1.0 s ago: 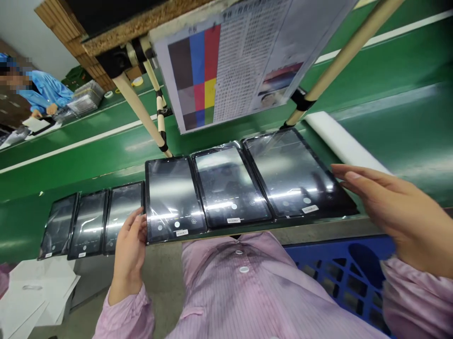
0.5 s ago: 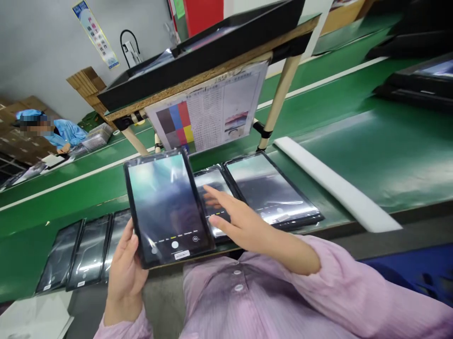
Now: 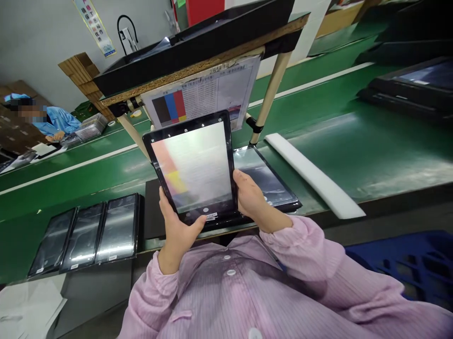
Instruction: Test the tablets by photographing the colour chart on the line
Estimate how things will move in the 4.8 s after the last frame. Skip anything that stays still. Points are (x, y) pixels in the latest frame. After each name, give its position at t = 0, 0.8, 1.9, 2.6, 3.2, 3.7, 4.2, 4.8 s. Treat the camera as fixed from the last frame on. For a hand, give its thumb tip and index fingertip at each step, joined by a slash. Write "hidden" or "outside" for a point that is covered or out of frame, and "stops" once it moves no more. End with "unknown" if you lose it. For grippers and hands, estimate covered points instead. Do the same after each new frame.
black tablet with white label: (194, 171) (195, 169) (168, 202) (155, 207) stops
black tablet with white label: (199, 181) (199, 181) (199, 181) (208, 192) (210, 216) (184, 170) (193, 166) (191, 164)
left hand: (205, 213)/(160, 187) (212, 209)/(162, 190) (139, 223)/(140, 214) (165, 235)/(168, 235) (185, 236)/(181, 224) (171, 207)/(158, 192) (206, 206)/(161, 191) (208, 206)/(164, 194)
right hand: (233, 168)/(214, 172) (238, 169)/(216, 171) (185, 184)/(185, 153) (206, 144)/(214, 156) (234, 152)/(225, 152) (259, 151)/(228, 133) (235, 149)/(210, 152) (238, 152)/(210, 153)

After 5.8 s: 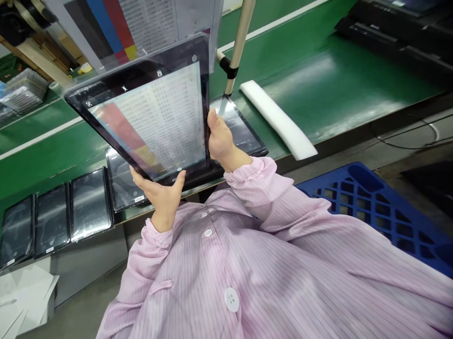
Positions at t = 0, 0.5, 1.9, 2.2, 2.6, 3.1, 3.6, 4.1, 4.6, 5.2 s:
black tablet with white label: (150, 118) (147, 118) (178, 142) (173, 158) (180, 152) (198, 167) stops
black tablet with white label: (239, 130) (239, 130) (239, 130) (239, 130) (232, 133) (256, 124) (171, 112) (162, 112) (162, 116) (160, 115)
left hand: (184, 170)/(130, 165) (181, 171)/(132, 165) (149, 170)/(138, 162) (147, 167)/(139, 159) (153, 156)/(147, 152) (215, 157)/(204, 142) (172, 159)/(130, 148) (179, 165)/(122, 154) (181, 164)/(127, 154) (186, 165)/(131, 157)
right hand: (209, 102)/(182, 117) (207, 101)/(178, 113) (206, 106)/(192, 91) (235, 94)/(235, 85) (231, 87)/(225, 99) (259, 87)/(262, 67) (222, 50)/(207, 31) (217, 53)/(191, 48) (210, 60)/(182, 75) (211, 63)/(181, 79)

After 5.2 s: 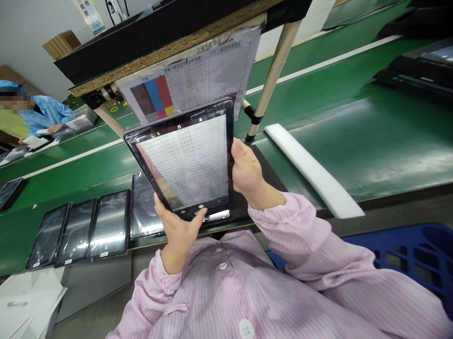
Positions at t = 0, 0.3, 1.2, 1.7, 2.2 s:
black tablet with white label: (185, 160) (188, 172) (256, 180) (248, 179) (248, 179)
left hand: (203, 206)/(155, 194) (170, 212)/(155, 195) (222, 179)/(215, 170) (230, 213)/(238, 194) (185, 198)/(185, 186)
right hand: (236, 136)/(208, 138) (244, 140)/(218, 129) (310, 129)/(270, 131) (269, 154)/(257, 140) (242, 184)/(227, 177)

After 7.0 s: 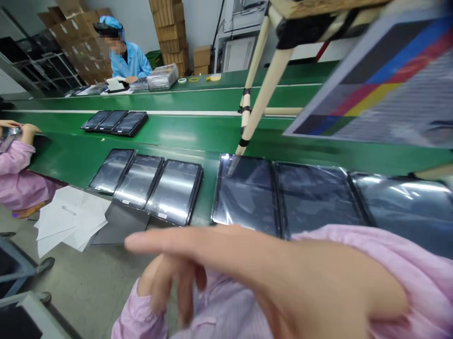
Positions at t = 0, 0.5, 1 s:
black tablet with white label: (96, 120) (96, 120) (97, 109)
black tablet with white label: (112, 121) (112, 121) (113, 110)
long black tray: (115, 123) (115, 123) (117, 113)
right hand: (174, 286)/(148, 233) (154, 121)/(152, 128) (144, 114)/(137, 120)

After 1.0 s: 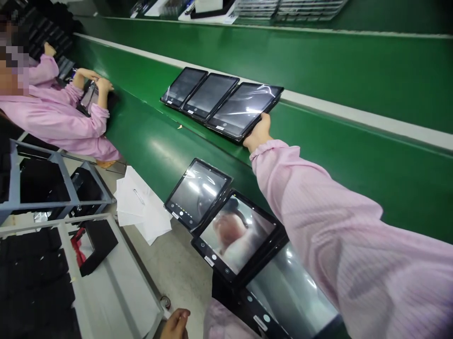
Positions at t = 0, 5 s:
black tablet with white label: (183, 87) outside

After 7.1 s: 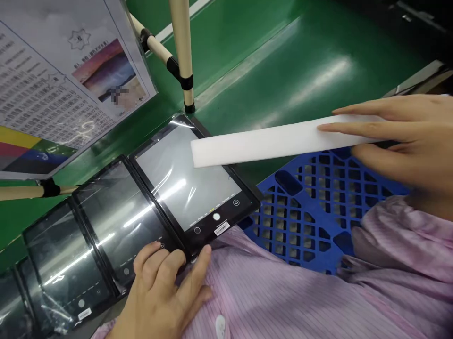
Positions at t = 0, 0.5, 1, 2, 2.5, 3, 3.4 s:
long white foam strip: (290, 139) (294, 131) (240, 140) (247, 144) stops
black tablet with white label: (67, 266) (67, 266) (67, 266) (67, 266) (53, 281) (11, 285) (64, 231)
left hand: (198, 274)/(207, 252) (166, 287)/(173, 266) (157, 270)/(159, 249) (62, 315)/(59, 293) outside/(24, 306) outside (108, 299)/(17, 303)
right hand: (355, 139)/(319, 131) (352, 148)/(336, 125) (251, 156)/(250, 145) (238, 187)/(240, 157) (155, 300)/(151, 259) outside/(38, 267) (116, 253)/(108, 222)

